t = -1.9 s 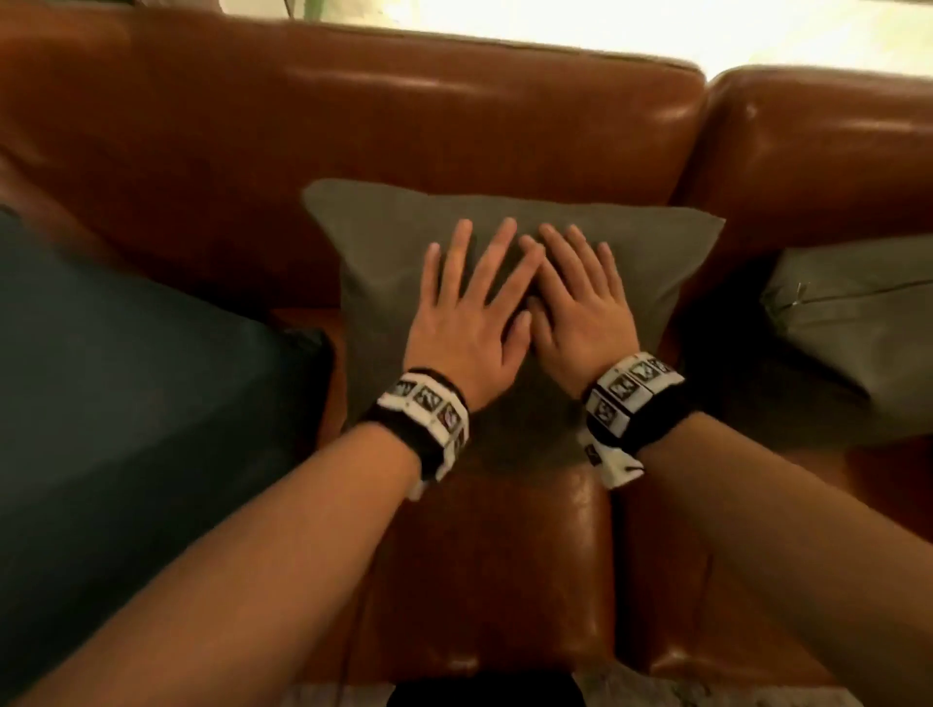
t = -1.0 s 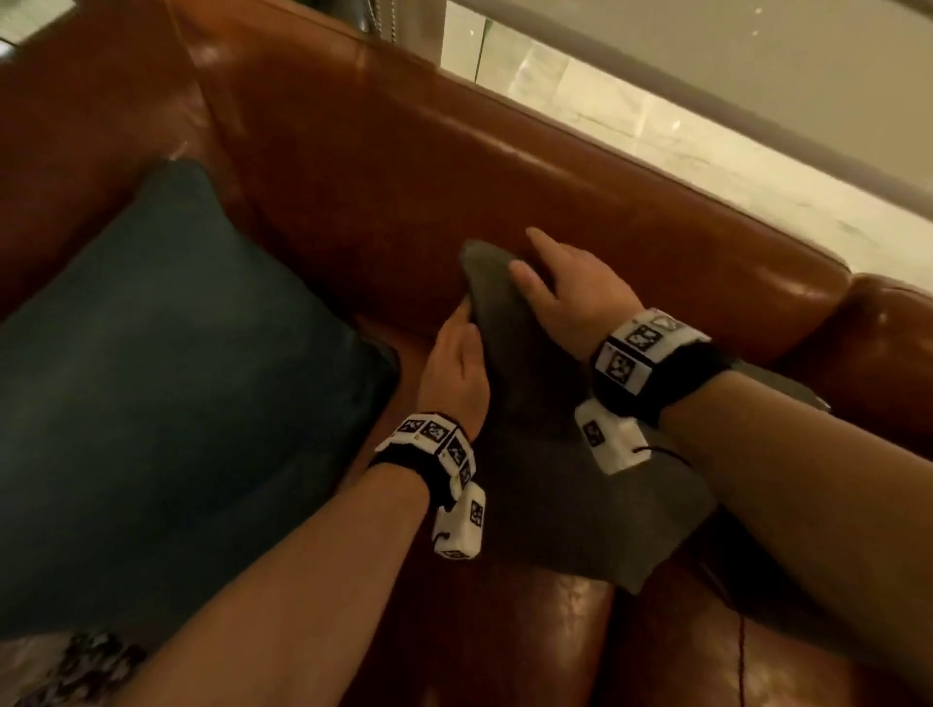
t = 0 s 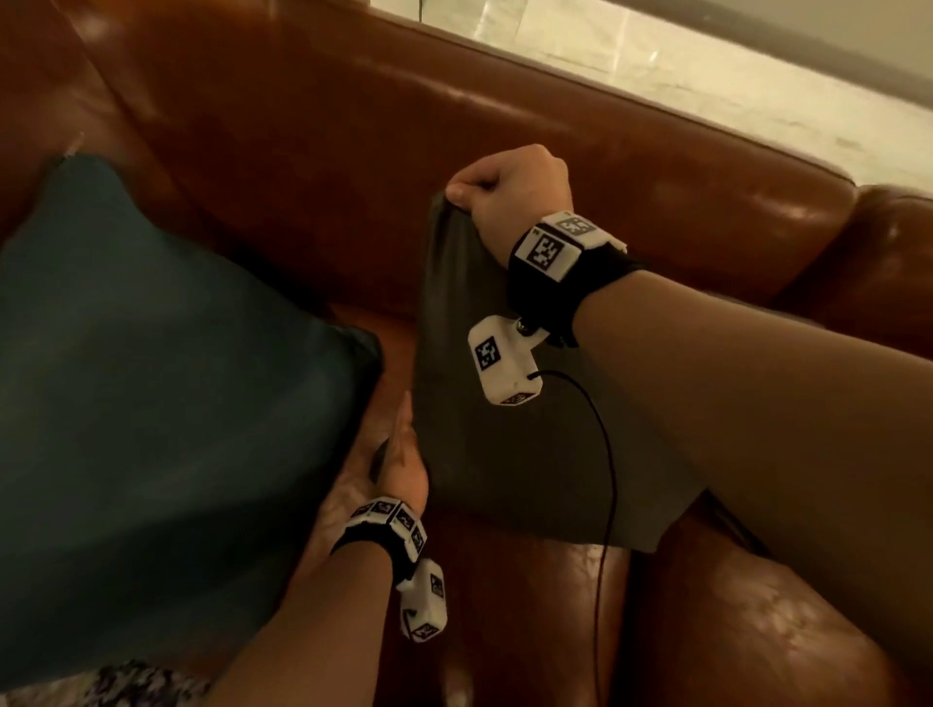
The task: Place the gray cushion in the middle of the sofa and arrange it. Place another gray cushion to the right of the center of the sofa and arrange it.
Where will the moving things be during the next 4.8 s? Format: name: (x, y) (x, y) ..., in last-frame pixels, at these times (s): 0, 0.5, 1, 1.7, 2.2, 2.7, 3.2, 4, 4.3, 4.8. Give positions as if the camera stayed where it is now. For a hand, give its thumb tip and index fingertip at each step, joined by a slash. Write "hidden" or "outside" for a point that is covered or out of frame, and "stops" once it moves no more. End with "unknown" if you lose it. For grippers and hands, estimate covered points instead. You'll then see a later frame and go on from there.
gray cushion: (569, 386) (573, 385) (571, 386) (558, 384) (535, 394) (514, 379) stops
left hand: (403, 436)/(397, 420) (372, 451)/(361, 463) (410, 365)/(389, 343) (589, 315)/(588, 259) (519, 282)/(521, 243) outside outside/(871, 452) (922, 389)/(839, 385) outside outside
right hand: (456, 180)/(446, 184) (462, 271)/(473, 210) (586, 325)/(600, 268) (641, 340)/(649, 288) (719, 362)/(734, 314) outside outside outside outside outside

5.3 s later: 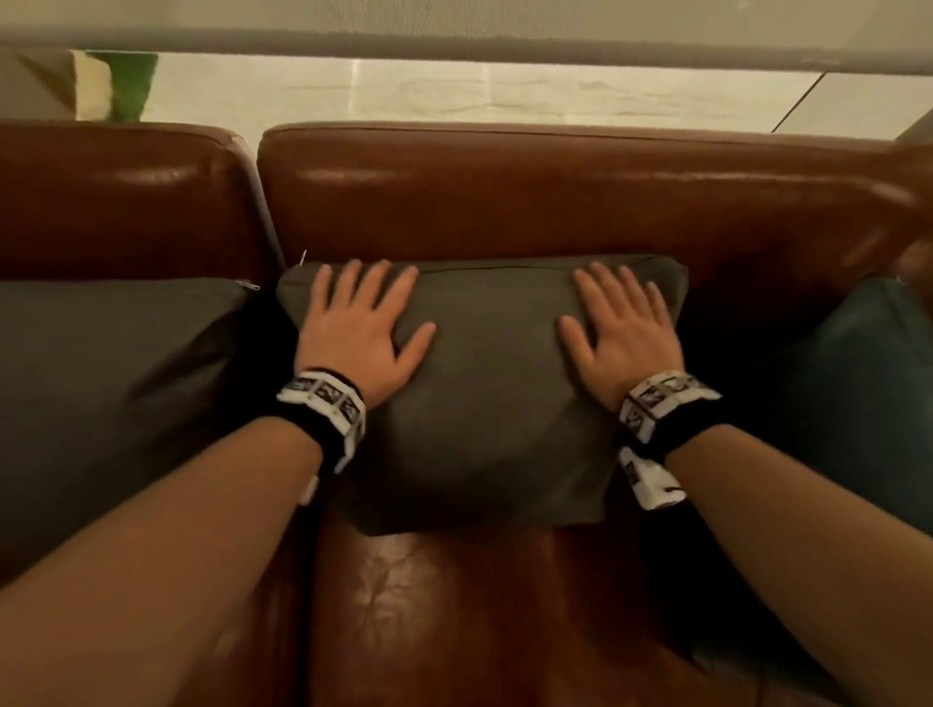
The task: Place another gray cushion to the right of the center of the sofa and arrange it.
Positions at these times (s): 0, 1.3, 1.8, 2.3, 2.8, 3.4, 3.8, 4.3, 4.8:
left hand: (428, 329)/(407, 282) (430, 406)/(412, 342) (417, 479)/(409, 426) (381, 584)/(405, 531) (451, 367)/(452, 305) (419, 305)/(393, 284) (429, 341)/(429, 287) (322, 325)/(336, 376) (360, 375)/(362, 381)
right hand: (561, 321)/(575, 277) (534, 414)/(552, 359) (584, 463)/(622, 424) (579, 562)/(575, 517) (568, 342)/(573, 293) (587, 296)/(594, 279) (486, 333)/(482, 291) (334, 294)/(341, 267) (347, 306)/(358, 294)

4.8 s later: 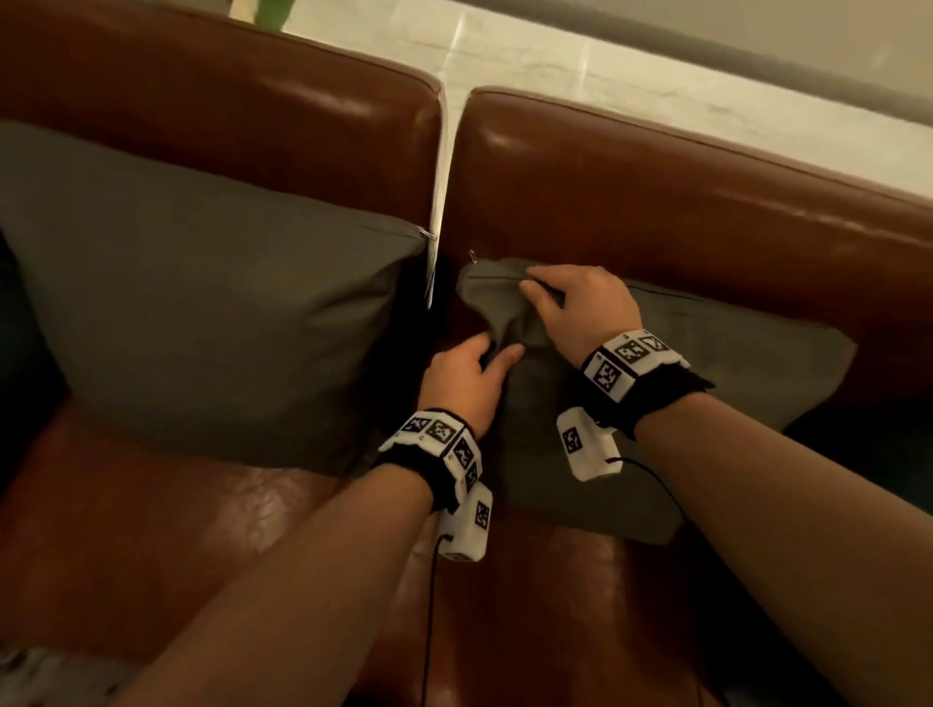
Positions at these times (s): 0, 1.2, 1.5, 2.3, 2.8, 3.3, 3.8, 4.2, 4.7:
gray cushion: (627, 394) (631, 391) (630, 388) (658, 393) (654, 398) (660, 395) (641, 404) (614, 407) (631, 389)
left hand: (522, 345)/(507, 351) (480, 238)/(472, 289) (482, 237)/(473, 283) (499, 256)/(452, 264) (567, 293)/(543, 234) (596, 403)/(611, 341) (502, 470)/(509, 414) (415, 525)/(476, 483) (442, 552)/(461, 525)
right hand: (527, 277)/(528, 268) (505, 348)/(512, 294) (752, 372)/(774, 333) (872, 330)/(825, 359) (812, 335)/(842, 297) (702, 441)/(747, 396) (648, 504)/(696, 473) (636, 582)/(642, 531) (680, 572)/(661, 555)

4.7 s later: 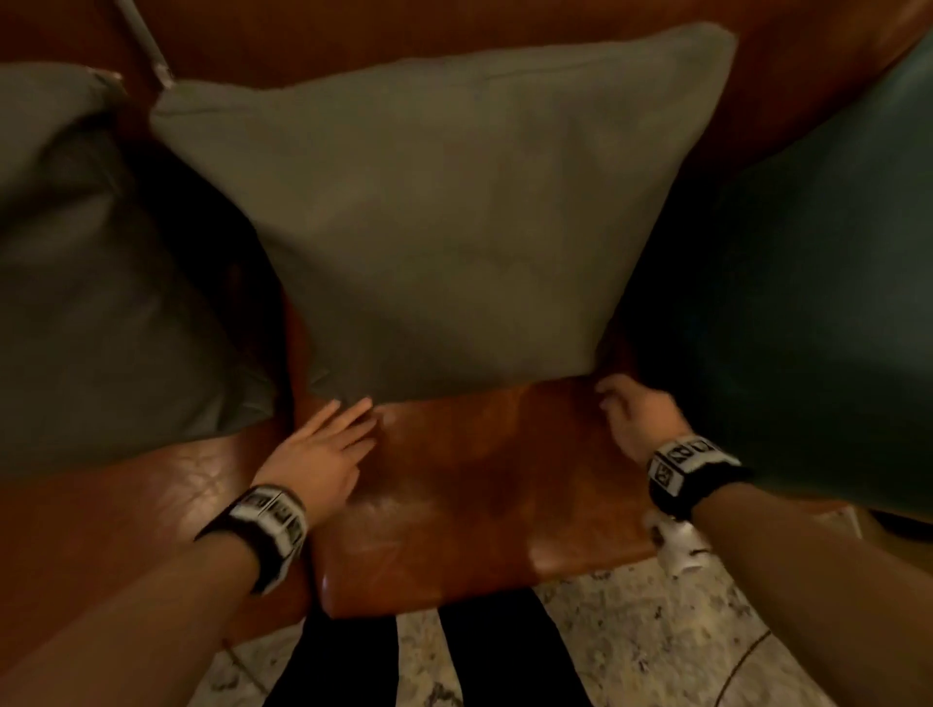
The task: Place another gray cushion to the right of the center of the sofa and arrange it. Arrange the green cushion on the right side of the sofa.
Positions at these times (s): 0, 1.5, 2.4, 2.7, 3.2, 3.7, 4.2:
green cushion: (809, 299) (809, 299) (809, 299) (793, 307) (750, 322) (735, 350) (745, 355)
left hand: (359, 467)/(378, 432) (368, 85)/(346, 6) (761, 224)/(747, 165) outside outside/(883, 62) outside/(919, 99) outside
right hand: (609, 391)/(588, 381) (553, 76)/(563, 29) outside outside outside outside outside

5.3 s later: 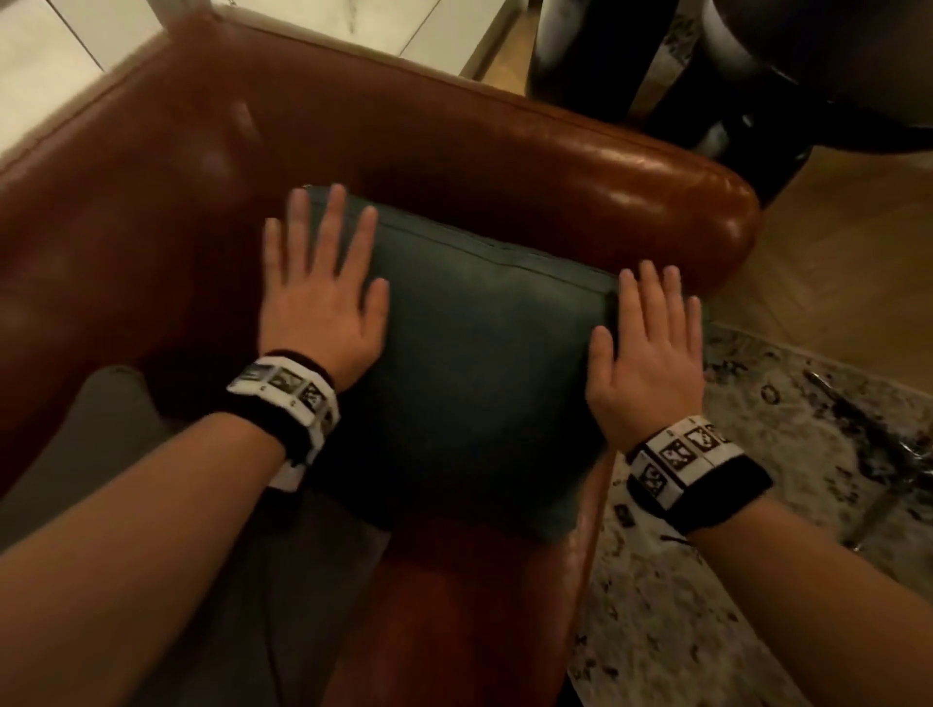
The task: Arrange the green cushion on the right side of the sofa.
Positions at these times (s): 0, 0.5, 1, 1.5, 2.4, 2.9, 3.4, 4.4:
green cushion: (459, 364) (475, 349) (459, 340) (474, 347) (496, 345) (493, 363) (490, 360) (460, 361)
left hand: (389, 286)/(378, 215) (455, 345)/(464, 280) (458, 370)/(462, 309) (498, 329)/(488, 264) (377, 330)/(349, 278) (310, 344)/(302, 314) (274, 357)/(293, 358) (264, 190)/(255, 230)
right hand: (593, 326)/(621, 269) (622, 393)/(652, 328) (557, 527)/(518, 495) (574, 565)/(567, 541) (486, 298)/(485, 244) (289, 236)/(333, 239) (315, 199)/(341, 177) (734, 309)/(655, 349)

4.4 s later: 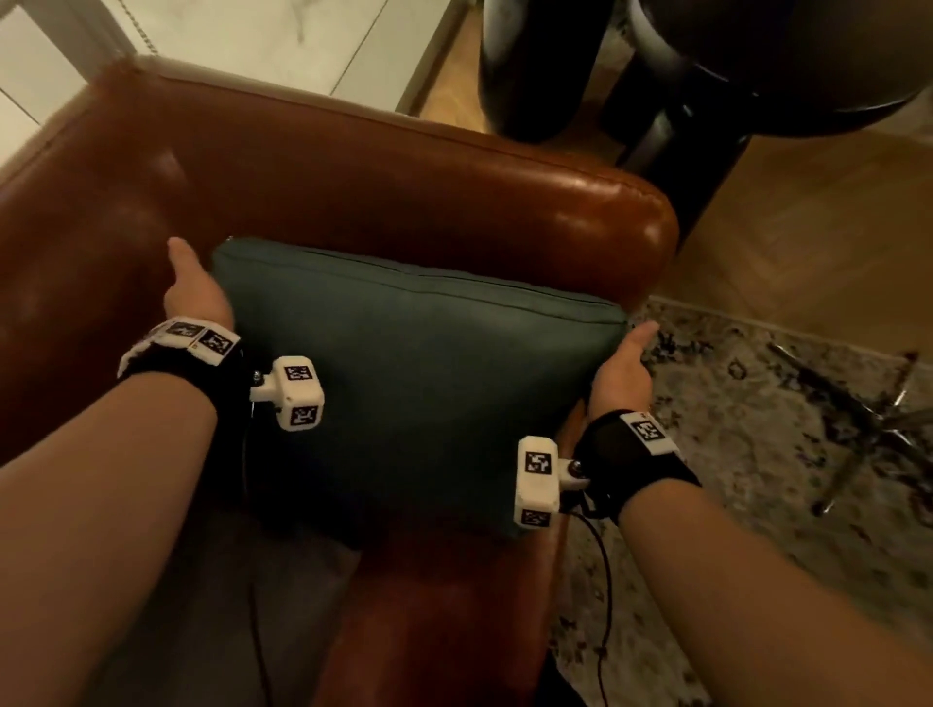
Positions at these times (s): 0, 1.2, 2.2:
left hand: (196, 245)/(197, 278) (369, 231)/(367, 211) (205, 280)/(221, 287)
right hand: (647, 318)/(587, 357) (472, 272)/(481, 257) (615, 401)/(581, 403)

